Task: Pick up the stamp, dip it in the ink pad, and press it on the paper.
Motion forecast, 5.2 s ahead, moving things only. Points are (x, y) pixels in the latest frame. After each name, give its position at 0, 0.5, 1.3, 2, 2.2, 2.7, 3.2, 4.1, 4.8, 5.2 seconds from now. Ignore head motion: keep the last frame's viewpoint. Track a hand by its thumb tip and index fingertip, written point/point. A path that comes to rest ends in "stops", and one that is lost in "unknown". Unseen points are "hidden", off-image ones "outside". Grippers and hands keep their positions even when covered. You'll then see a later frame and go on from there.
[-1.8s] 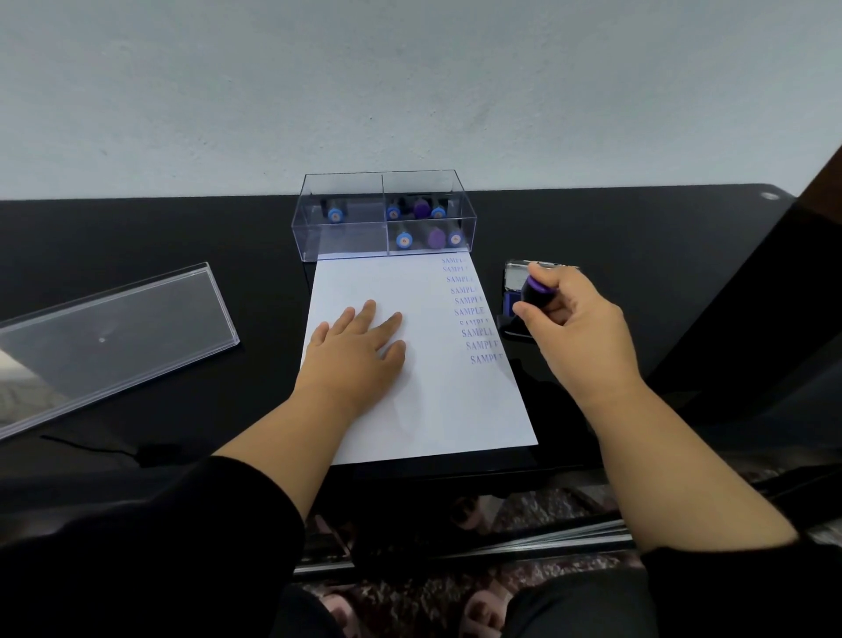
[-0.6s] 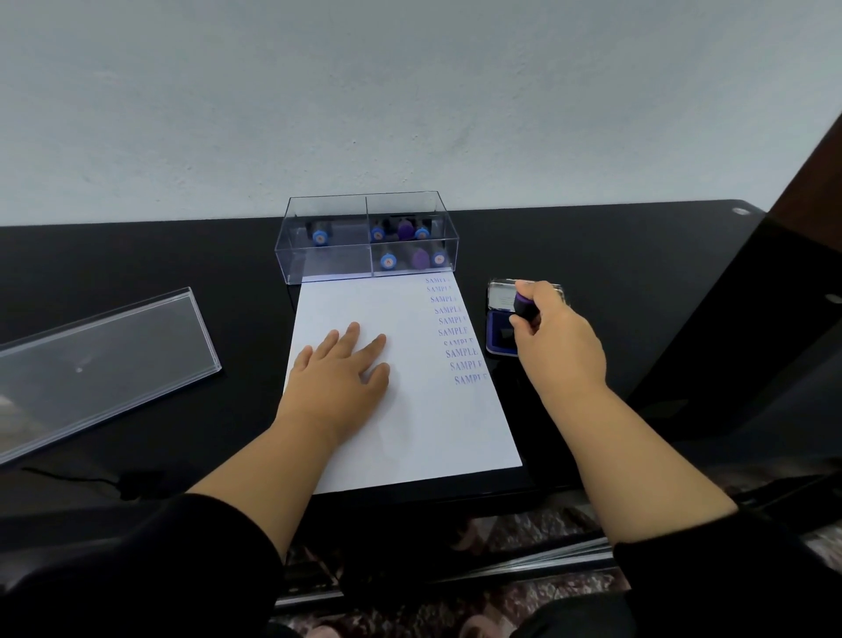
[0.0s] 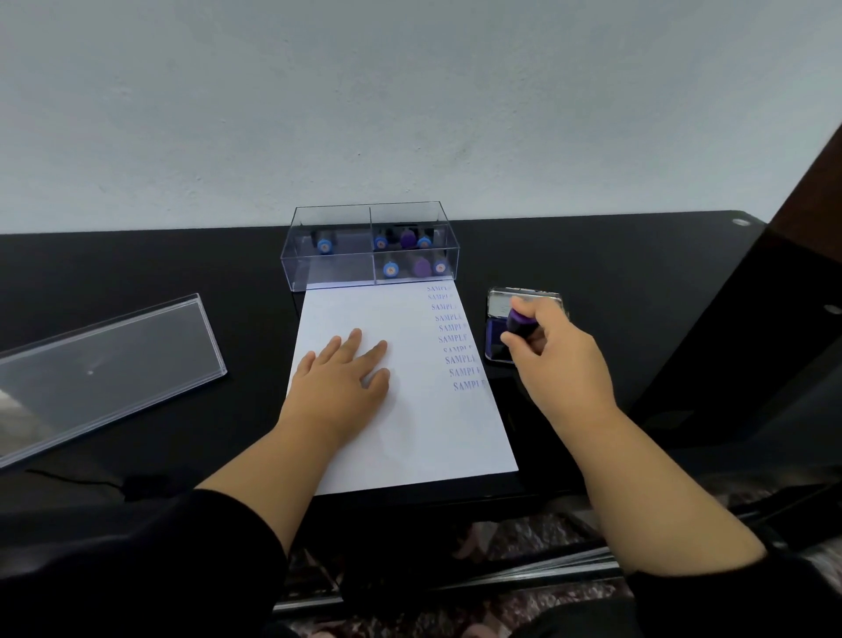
purple-topped rubber stamp: (518, 330) (486, 367) (478, 378) (539, 335) (539, 333) (537, 333) (542, 319) (525, 320) (511, 353) (490, 383)
right hand: (509, 330)/(508, 302) (475, 370)/(472, 341) (467, 379)/(460, 346) (524, 338)/(530, 308) (524, 337)/(529, 307) (523, 336)/(529, 305) (533, 319)/(535, 290) (517, 318)/(518, 292) (499, 355)/(502, 324) (477, 387)/(474, 355)

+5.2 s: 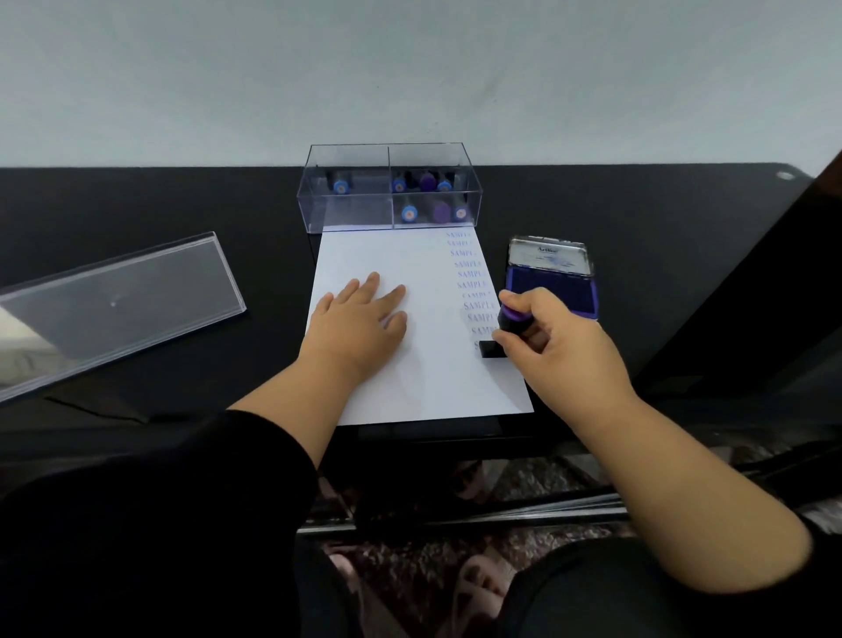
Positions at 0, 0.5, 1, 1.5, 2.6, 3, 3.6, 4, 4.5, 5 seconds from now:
purple-topped rubber stamp: (510, 326) (502, 337) (499, 335) (500, 336) (556, 301) (567, 298) (569, 294) (568, 281) (469, 180) (375, 145)
left hand: (395, 308)/(401, 278) (397, 308)/(401, 279) (397, 308)/(402, 279) (396, 308)/(402, 279) (397, 308)/(402, 279) (397, 308)/(403, 279) (397, 308)/(404, 279) (395, 307)/(391, 276) (360, 238)/(338, 199) (324, 167)/(320, 143)
right hand: (498, 330)/(496, 298) (489, 339)/(485, 305) (485, 337)/(480, 305) (487, 339)/(483, 313) (534, 302)/(545, 275) (544, 300)/(560, 274) (544, 297)/(562, 265) (545, 284)/(570, 237) (453, 185)/(464, 156) (369, 155)/(356, 134)

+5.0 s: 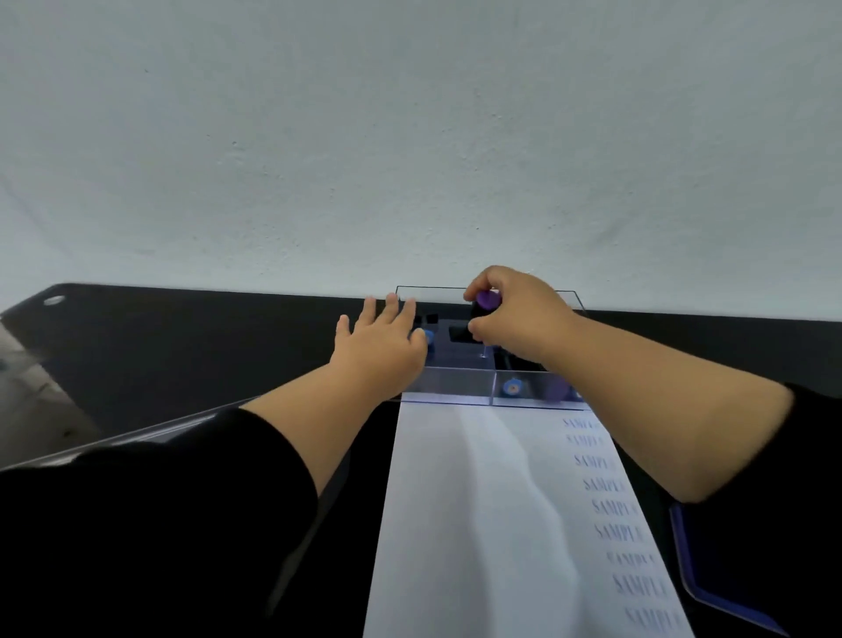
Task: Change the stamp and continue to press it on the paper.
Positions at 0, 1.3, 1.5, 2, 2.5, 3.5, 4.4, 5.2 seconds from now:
purple-topped rubber stamp: (482, 313) (468, 375) stops
blue-topped rubber stamp: (428, 333) (428, 333) (428, 333) (435, 331) (466, 278) (819, 542) outside outside
left hand: (413, 325)/(409, 291) (412, 332)/(413, 301) (415, 331)/(414, 301) (413, 333)/(413, 301) (412, 335)/(399, 304) outside/(515, 543) outside/(518, 546) outside/(522, 547)
right hand: (472, 323)/(459, 297) (445, 309)/(439, 310) (437, 304)/(419, 311) (421, 320)/(422, 328) (458, 275)/(450, 277) (792, 537)/(808, 506) (834, 621)/(832, 579) outside

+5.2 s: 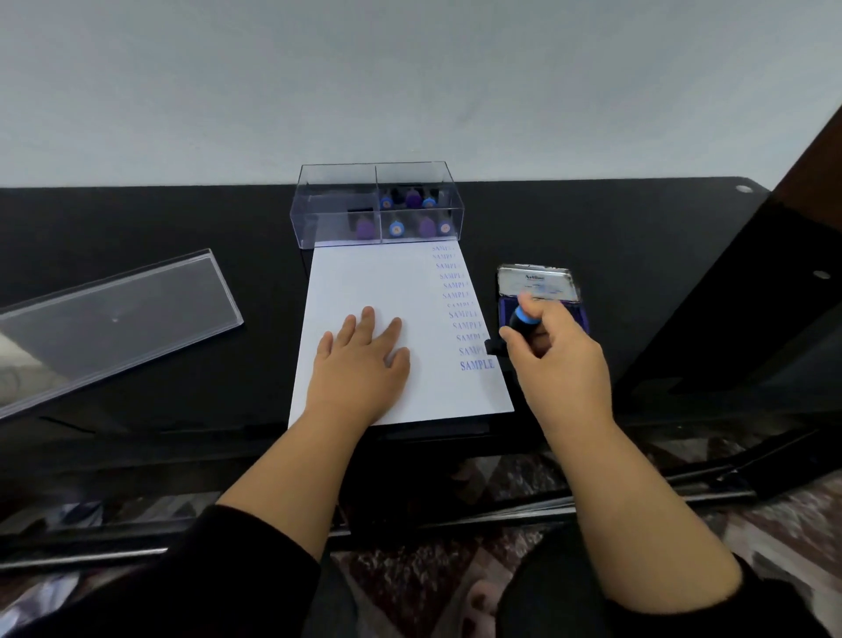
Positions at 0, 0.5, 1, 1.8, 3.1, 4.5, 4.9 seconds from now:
blue-topped rubber stamp: (518, 328) (493, 352) (487, 362) (552, 322) (551, 309) (554, 335) (507, 378)
left hand: (398, 343)/(396, 308) (397, 345)/(397, 310) (399, 345)/(398, 312) (400, 358)/(404, 323) stops
right hand: (505, 328)/(512, 297) (480, 356)/(482, 322) (475, 363)/(477, 334) (535, 320)/(546, 295) (537, 306)/(545, 279) (537, 340)/(541, 312) (489, 379)/(492, 352)

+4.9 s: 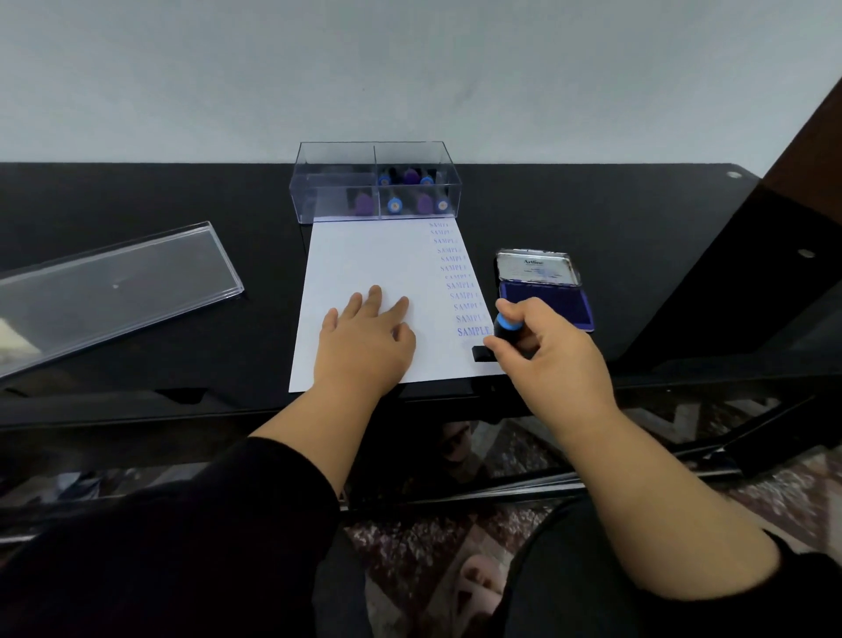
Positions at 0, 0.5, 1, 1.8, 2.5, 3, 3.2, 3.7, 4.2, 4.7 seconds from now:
blue-topped rubber stamp: (505, 334) (493, 336) (515, 314) (556, 291) (556, 291) (555, 272) (544, 279) (528, 251) (510, 211) (503, 199)
left hand: (397, 319)/(403, 287) (396, 319)/(402, 287) (396, 319)/(404, 289) (398, 318)/(404, 288) (397, 319)/(403, 287) (398, 317)/(403, 287) (397, 318)/(402, 286) (402, 299)/(393, 269) (391, 253)/(394, 230) (385, 245)/(386, 223)
right hand: (487, 338)/(491, 312) (478, 338)/(479, 313) (497, 320)/(503, 295) (536, 291)/(550, 268) (537, 290)/(551, 267) (545, 270)/(550, 252) (539, 277)/(540, 258) (523, 251)/(526, 234) (504, 210)/(510, 198) (495, 197)/(502, 183)

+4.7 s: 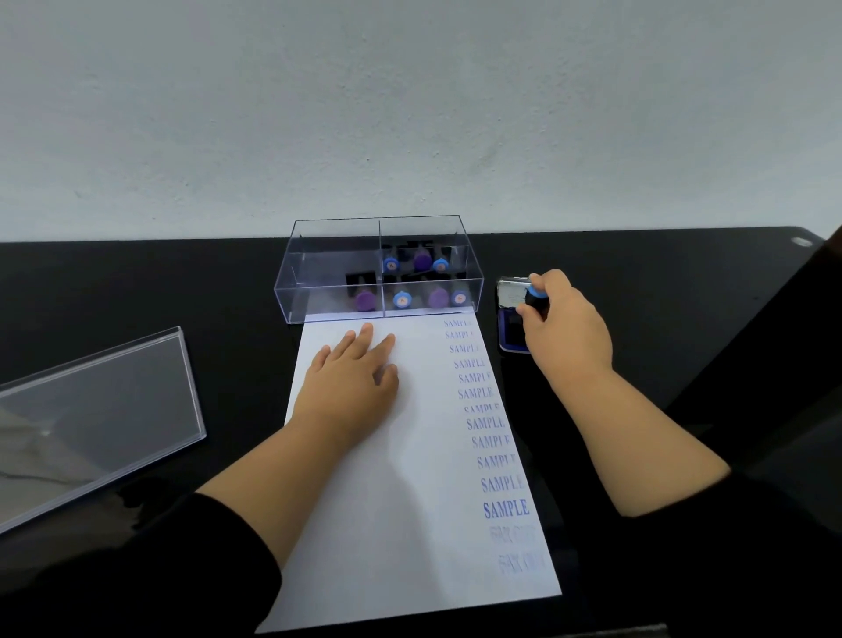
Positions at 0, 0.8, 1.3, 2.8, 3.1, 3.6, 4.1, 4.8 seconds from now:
blue-topped rubber stamp: (535, 301) (438, 294) (427, 300) (480, 280) (480, 280) (540, 290) (539, 302) (527, 296)
right hand: (526, 301)/(533, 281) (429, 295)/(436, 278) (418, 300)/(424, 284) (469, 280)/(479, 266) (470, 280)/(479, 266) (530, 289)/(539, 273) (532, 305)/(537, 293) (516, 295)/(522, 281)

